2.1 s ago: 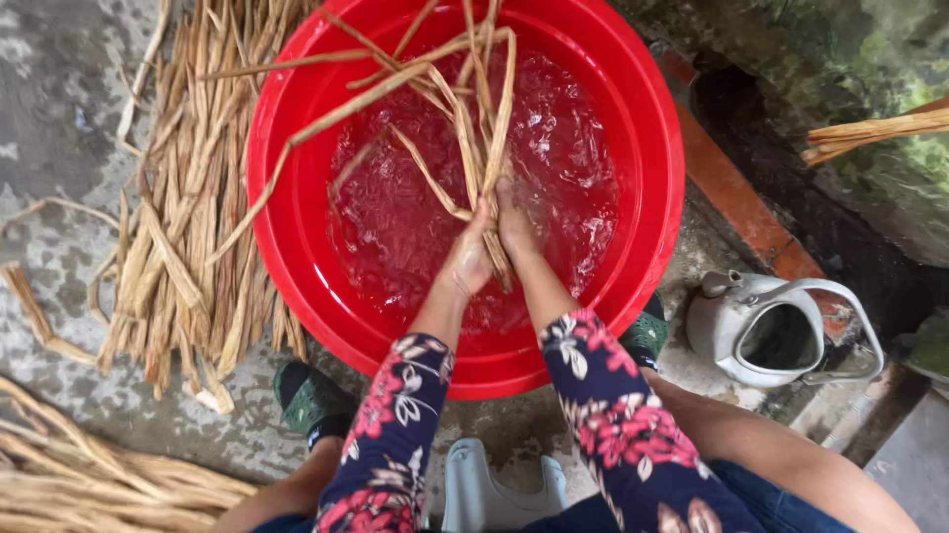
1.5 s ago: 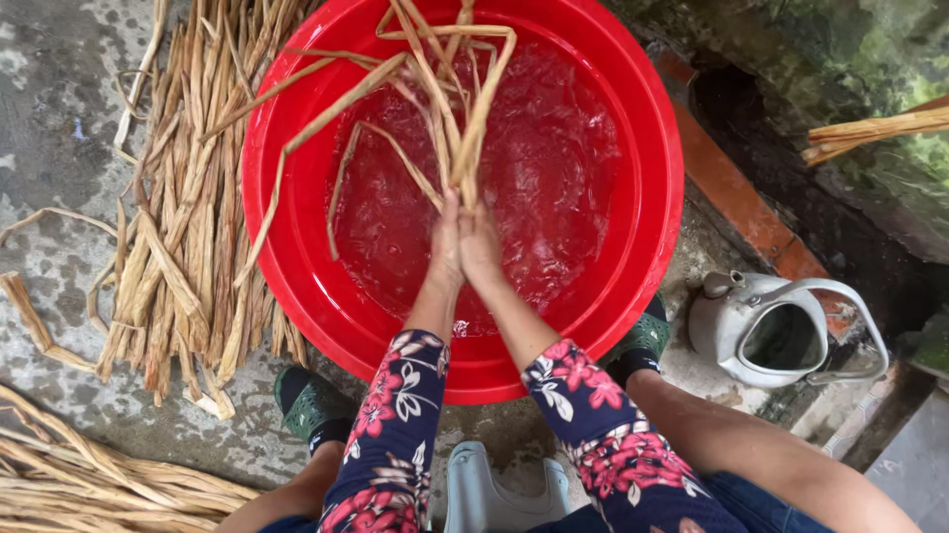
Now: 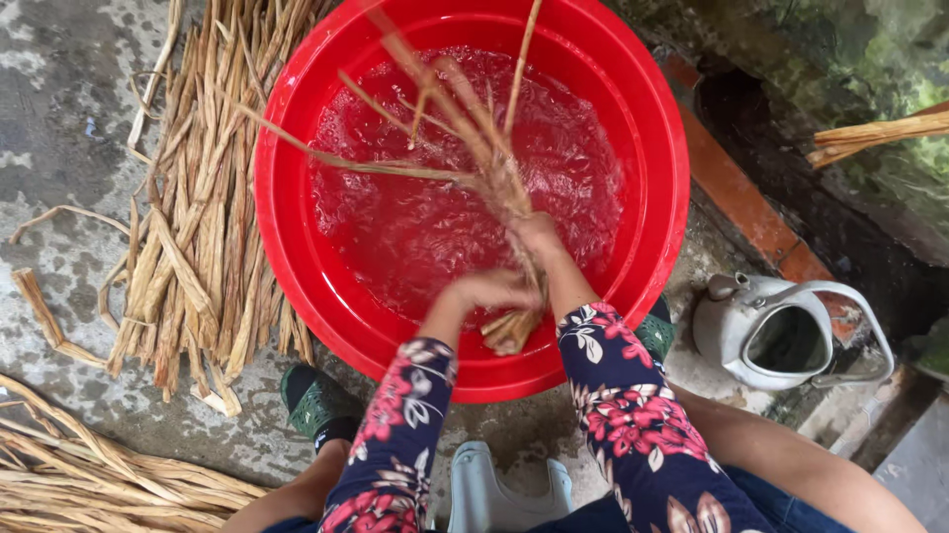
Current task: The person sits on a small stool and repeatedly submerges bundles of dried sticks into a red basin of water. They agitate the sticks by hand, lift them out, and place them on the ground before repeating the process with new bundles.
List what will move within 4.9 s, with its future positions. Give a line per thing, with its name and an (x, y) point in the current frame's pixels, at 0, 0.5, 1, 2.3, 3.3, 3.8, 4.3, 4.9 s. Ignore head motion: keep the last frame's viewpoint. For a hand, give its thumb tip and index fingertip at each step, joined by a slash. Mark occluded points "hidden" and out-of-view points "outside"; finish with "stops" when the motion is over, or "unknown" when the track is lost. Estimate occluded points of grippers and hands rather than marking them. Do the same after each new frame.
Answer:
bundle of dried stalks: (497, 170) (450, 172) (468, 189) (448, 214) (484, 292) (473, 280) (484, 203) (414, 172)
left hand: (533, 277)/(530, 277) (452, 195)/(488, 193) (475, 194)/(489, 204) (427, 186)/(469, 189) (463, 197)/(478, 198) (456, 188)/(479, 193) (475, 107)/(479, 108) (394, 186)/(441, 174)
right hand: (498, 208)/(501, 210) (463, 192)/(476, 196) (482, 198)/(490, 185) (449, 205)/(448, 190) (468, 202)/(470, 200) (451, 200)/(453, 195) (560, 115)/(530, 115) (408, 208)/(439, 169)

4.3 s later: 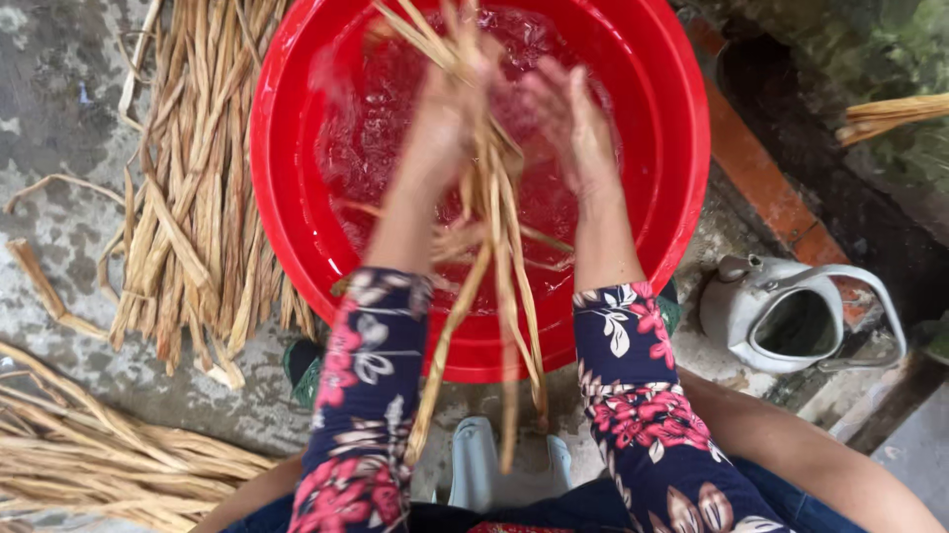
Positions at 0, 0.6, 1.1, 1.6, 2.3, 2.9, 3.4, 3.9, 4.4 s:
bundle of dried stalks: (489, 178) (417, 143) (430, 125) (447, 126) (454, 137) (486, 145) (482, 141) (473, 146) (471, 156)
left hand: (481, 74)/(485, 75) (396, 158)/(445, 145) (426, 150)/(457, 138) (449, 169)/(501, 173) (454, 172)/(456, 160) (486, 209)/(483, 210) (479, 209)/(467, 206) (474, 198)/(477, 205) (490, 236)/(482, 231)
right hand: (571, 83)/(539, 84) (410, 181)/(442, 140) (448, 166)/(441, 156) (460, 179)/(461, 193) (468, 178)/(464, 177) (511, 222)/(511, 204) (511, 230)/(510, 216) (492, 226)/(490, 211) (495, 250)/(504, 241)

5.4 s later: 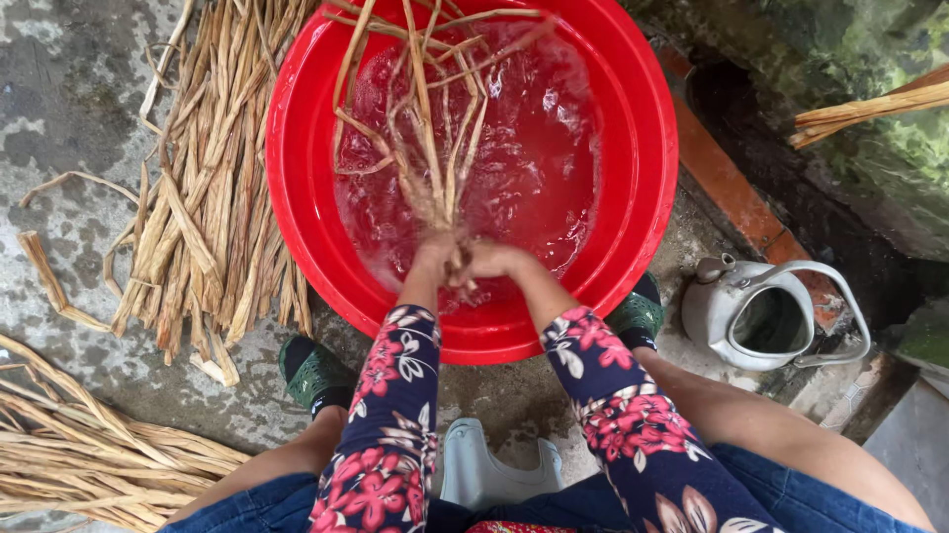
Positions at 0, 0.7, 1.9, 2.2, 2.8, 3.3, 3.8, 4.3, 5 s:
bundle of dried stalks: (430, 148) (488, 168) (400, 82) (402, 144) (455, 216) (439, 134) (439, 233) outside (407, 126)
left hand: (469, 219)/(464, 232) (508, 289)/(506, 278) (428, 227)/(417, 206) (490, 288)/(488, 282) (339, 304)/(341, 271) (424, 274)/(409, 272) (331, 306)/(335, 277) (283, 85)/(284, 85) (465, 253)/(456, 237)
right hand: (457, 273)/(458, 265) (504, 205)/(501, 205) (532, 173)/(525, 183) (450, 220)/(460, 210) (554, 127)/(536, 136) (390, 201)/(397, 197) (547, 163)/(538, 174) (506, 167)/(511, 163) (434, 220)/(471, 184)

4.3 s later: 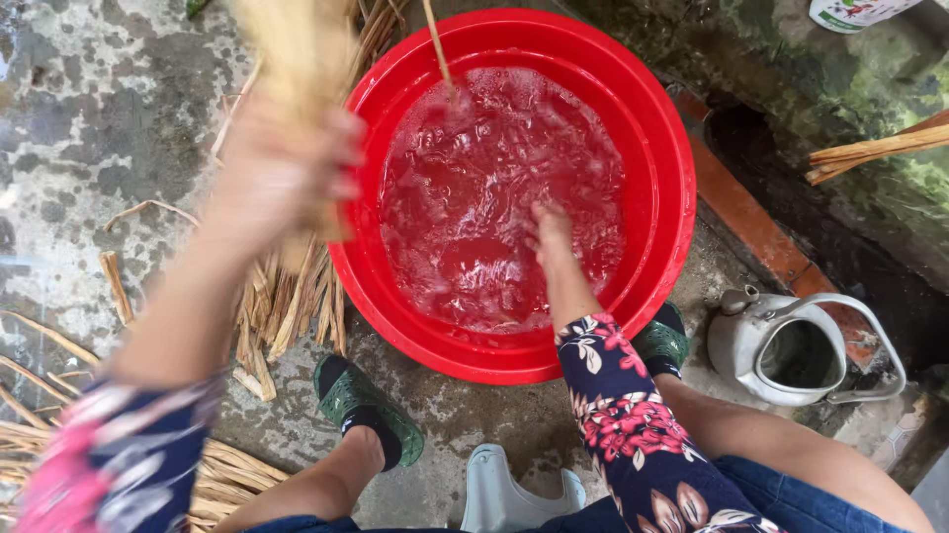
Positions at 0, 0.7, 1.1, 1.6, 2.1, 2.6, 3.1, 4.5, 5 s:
bundle of dried stalks: (304, 59) (441, 164) (495, 184) (534, 182) (519, 180) (503, 172) (456, 28) hidden (215, 429)
left hand: (344, 128)/(344, 127) (491, 283)/(482, 267) (533, 317)/(522, 297) (445, 239)/(446, 213) (464, 284)/(456, 275) (463, 215)/(458, 200) (310, 164)/(287, 160) unknown
right hand: (532, 201)/(537, 198) (462, 250)/(499, 217) (519, 237)/(522, 198) (590, 199)/(580, 203) (513, 239)/(513, 248) (507, 134)/(491, 143) (703, 1)/(673, 51) unknown

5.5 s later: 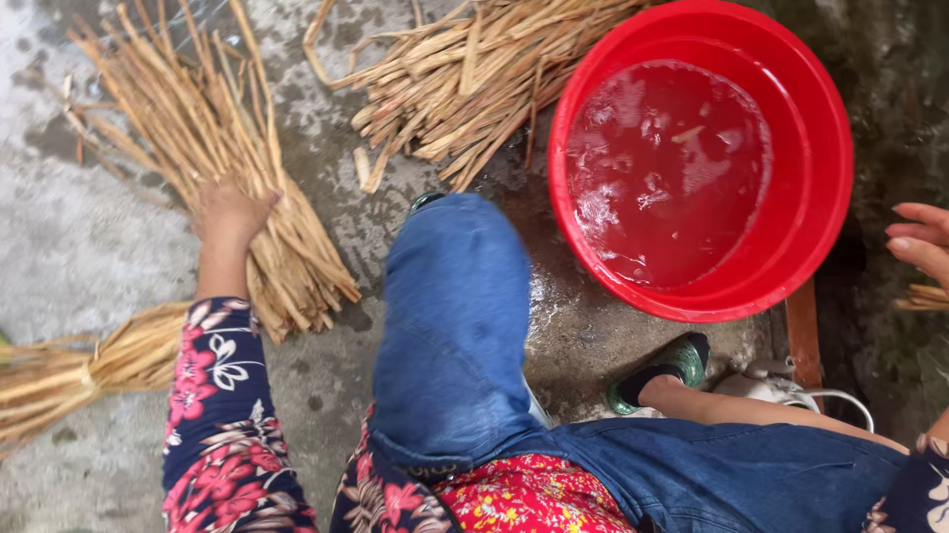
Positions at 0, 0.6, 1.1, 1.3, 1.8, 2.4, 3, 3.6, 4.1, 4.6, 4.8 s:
bundle of dried stalks: hidden hidden hidden (454, 40) outside outside outside outside (679, 5) (714, 47) (722, 68)
left hand: (282, 194)/(228, 178) (450, 87)/(431, 54) (458, 124)/(424, 80) (447, 88)/(431, 58) outside outside outside (706, 13)/outside (715, 55)/(712, 33) (734, 81)/(741, 65) (741, 51)/(760, 76)
right hand: (890, 242)/(913, 215) (844, 297)/(847, 256) (816, 314)/(823, 282) (811, 301)/(821, 269) (803, 254)/(812, 211) (755, 100)/(686, 83) (777, 117)/(701, 99) (688, 133)/(670, 151) (659, 178)/(657, 186) (659, 158)/(671, 125) (676, 172)/(676, 133)

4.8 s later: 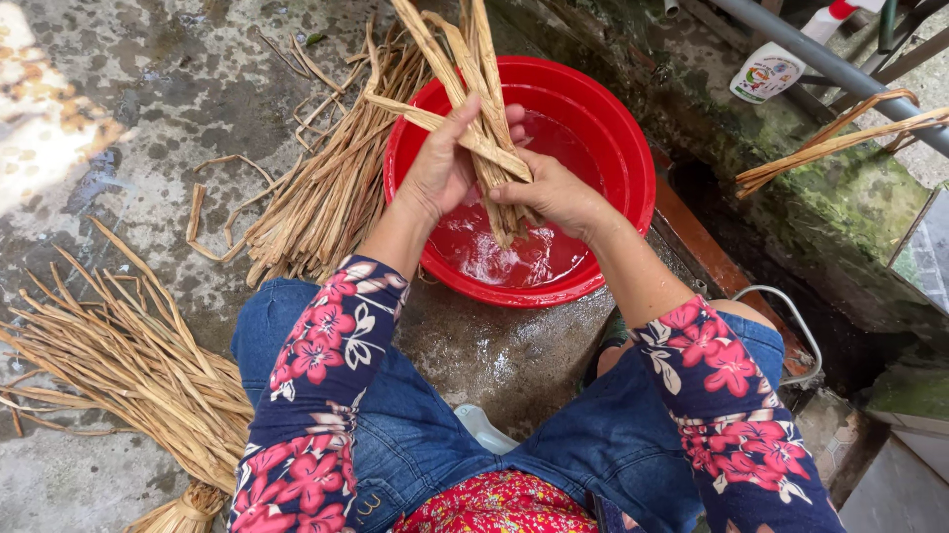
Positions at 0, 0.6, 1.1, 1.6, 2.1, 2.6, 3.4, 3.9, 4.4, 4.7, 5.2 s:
bundle of dried stalks: (474, 111) (407, 102) (418, 100) (444, 100) (508, 109) (541, 176) (486, 193) (501, 200) (483, 211) (491, 190) (484, 175)
left hand: (469, 97)/(506, 102) (456, 94)/(452, 99) (453, 83)/(452, 88) (472, 92)/(450, 46) (534, 101)/(535, 92) (467, 238)/(441, 222) (484, 252)/(479, 252) (466, 179)/(454, 190) (461, 240)/(483, 264) (478, 223)/(495, 250) (467, 212)/(496, 233)
right hand: (494, 194)/(485, 166) (499, 201)/(513, 172) (493, 218)/(515, 208) (519, 179)/(522, 174) (490, 170)/(510, 117) (549, 263)/(558, 259) (458, 299)/(470, 306) (568, 227)/(567, 224) (496, 268)/(507, 247) (494, 234)/(492, 235) (484, 230)/(491, 221)

